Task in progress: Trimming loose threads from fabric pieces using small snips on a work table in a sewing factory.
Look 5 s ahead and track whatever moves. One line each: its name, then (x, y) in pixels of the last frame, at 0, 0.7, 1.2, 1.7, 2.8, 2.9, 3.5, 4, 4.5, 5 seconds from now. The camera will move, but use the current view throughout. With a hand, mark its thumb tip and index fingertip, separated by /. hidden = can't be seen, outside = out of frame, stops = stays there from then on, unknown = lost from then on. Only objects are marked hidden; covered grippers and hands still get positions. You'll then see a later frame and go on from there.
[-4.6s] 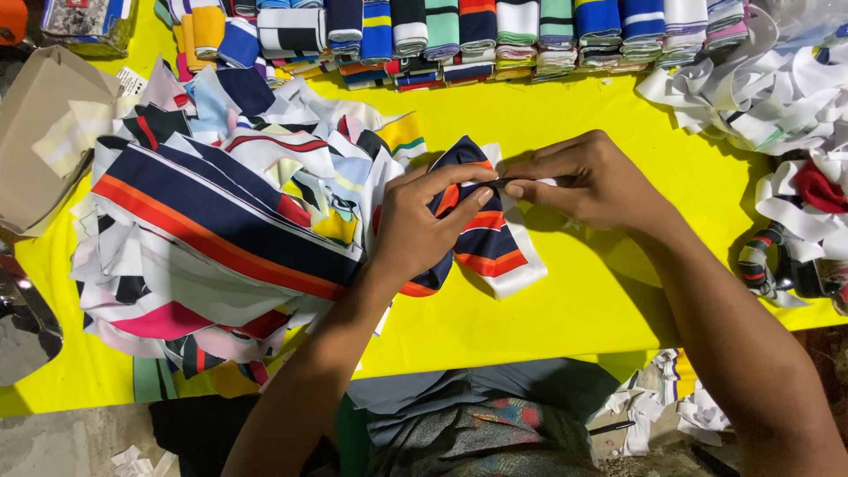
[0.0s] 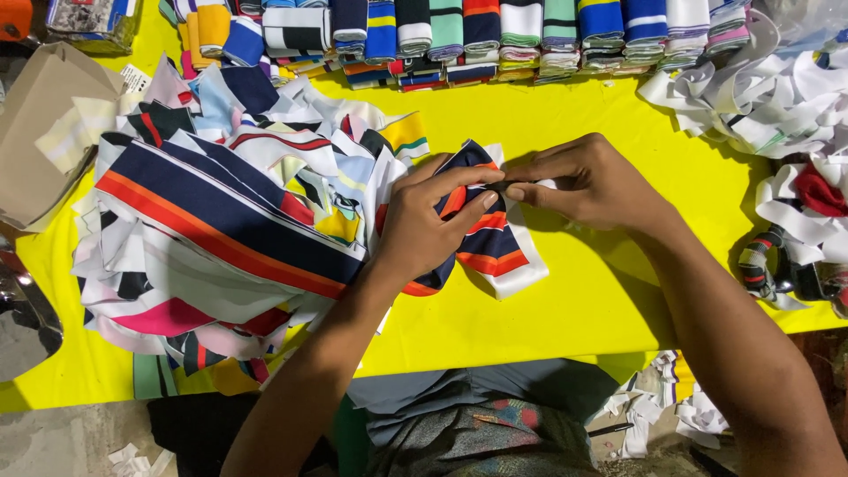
small black thread snips: (529, 184) (528, 185) (528, 186) (531, 186) (567, 173) (577, 175) (560, 143) (546, 144) stops
left hand: (493, 193)/(502, 173) (492, 194)/(504, 174) (493, 194)/(505, 174) (492, 194)/(503, 172) (490, 206)/(499, 187) (487, 209)/(494, 187) (483, 159)/(462, 159) (464, 176)/(495, 167) (473, 183)/(505, 192) (480, 186)/(506, 179)
right hand: (508, 190)/(489, 178) (507, 192)/(488, 177) (504, 191)/(486, 176) (512, 196)/(494, 184) (532, 198)/(532, 185) (539, 199)/(535, 181) (527, 173)/(537, 160) (519, 170)/(524, 162) (519, 172)/(519, 162) (519, 171)/(517, 160)

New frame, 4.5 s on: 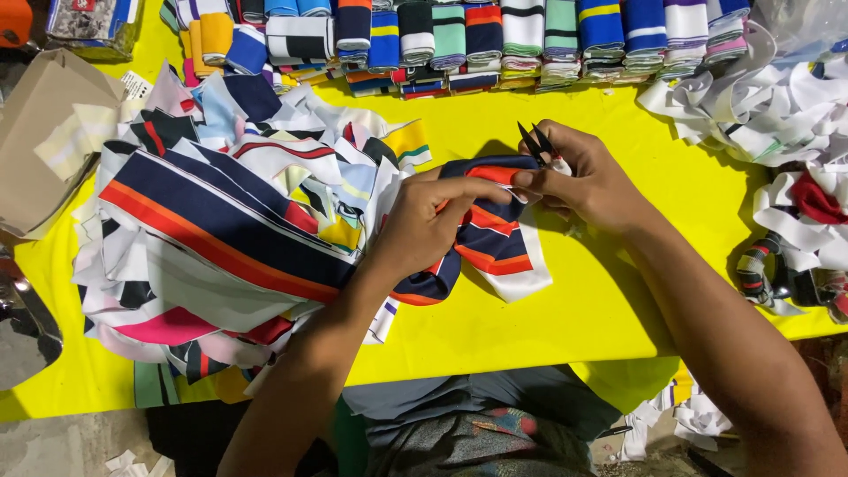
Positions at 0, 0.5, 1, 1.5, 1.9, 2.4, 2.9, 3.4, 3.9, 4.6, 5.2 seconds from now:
small black thread snips: (543, 150) (544, 150) (545, 149) (562, 132) (538, 152) (527, 182) (519, 182) stops
left hand: (474, 189)/(505, 198) (481, 193)/(506, 186) (495, 198)/(505, 179) (498, 196)/(504, 180) (490, 189)/(497, 175) (492, 191)/(492, 165) (487, 187)/(490, 169) (492, 186)/(495, 165) (490, 185)/(494, 165) (492, 187)/(496, 165) (489, 185)/(499, 171)
right hand: (519, 178)/(519, 169) (519, 177)/(517, 166) (520, 176)/(518, 160) (534, 155)/(535, 134) (536, 167)/(521, 153) (539, 178)/(525, 177) (525, 189)/(512, 187) (517, 191)/(497, 181) (514, 186)/(492, 177) stops

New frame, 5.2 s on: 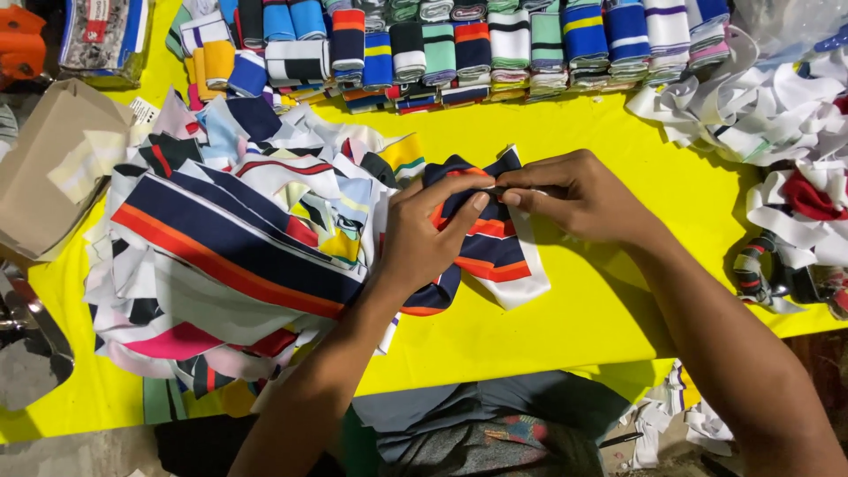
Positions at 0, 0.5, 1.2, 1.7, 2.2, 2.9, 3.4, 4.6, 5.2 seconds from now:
small black thread snips: (510, 192) (511, 196) (511, 195) (514, 193) (515, 192) (512, 193) (520, 186) (538, 141) (523, 160)
navy, orange and white striped fabric strip: (477, 233) (478, 233) (477, 234) (479, 233) (479, 232) (480, 232) (477, 232) (450, 213) (449, 227)
left hand: (482, 195)/(492, 181) (479, 200)/(490, 186) (483, 200)/(492, 178) (484, 200)/(490, 179) (485, 198)/(490, 177) (486, 196)/(494, 177) (470, 187)/(492, 167) (440, 177)/(423, 127) (420, 176)/(455, 170)
right hand: (507, 196)/(481, 183) (506, 197)/(483, 188) (505, 197)/(480, 184) (509, 192)/(484, 181) (506, 191)/(484, 181) (506, 194)/(482, 184) (519, 190)/(495, 180) (507, 169)/(518, 167) (490, 190)/(498, 183)

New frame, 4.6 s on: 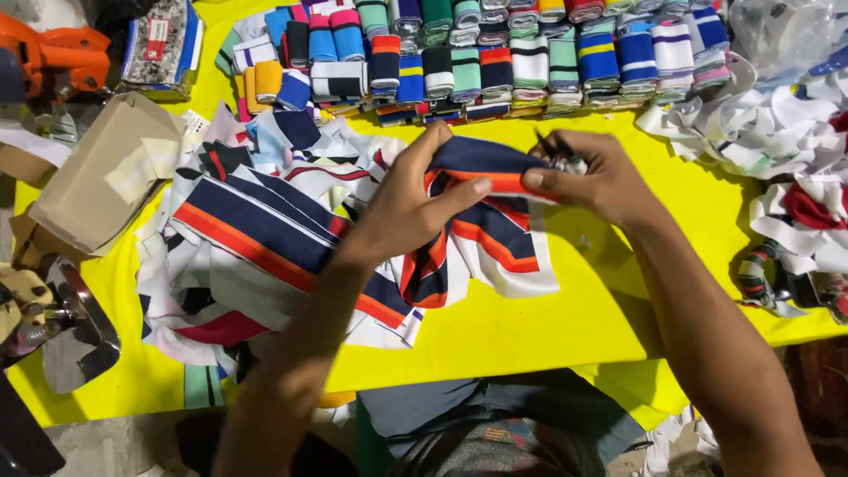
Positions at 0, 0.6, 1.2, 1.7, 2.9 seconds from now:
small black thread snips: (559, 155) (545, 172) (553, 166) (590, 130) (526, 198)
navy, orange and white striped fabric strip: (477, 219) (475, 231) (493, 233) (496, 228) (492, 239)
left hand: (471, 185)/(455, 141) (451, 185)/(482, 180) (483, 198)/(510, 198) (486, 195)/(503, 191) (494, 194)/(497, 184)
right hand: (530, 180)/(540, 178) (514, 198)/(521, 192) (520, 195)/(523, 181) (554, 155)/(554, 127) (528, 199)/(518, 204)

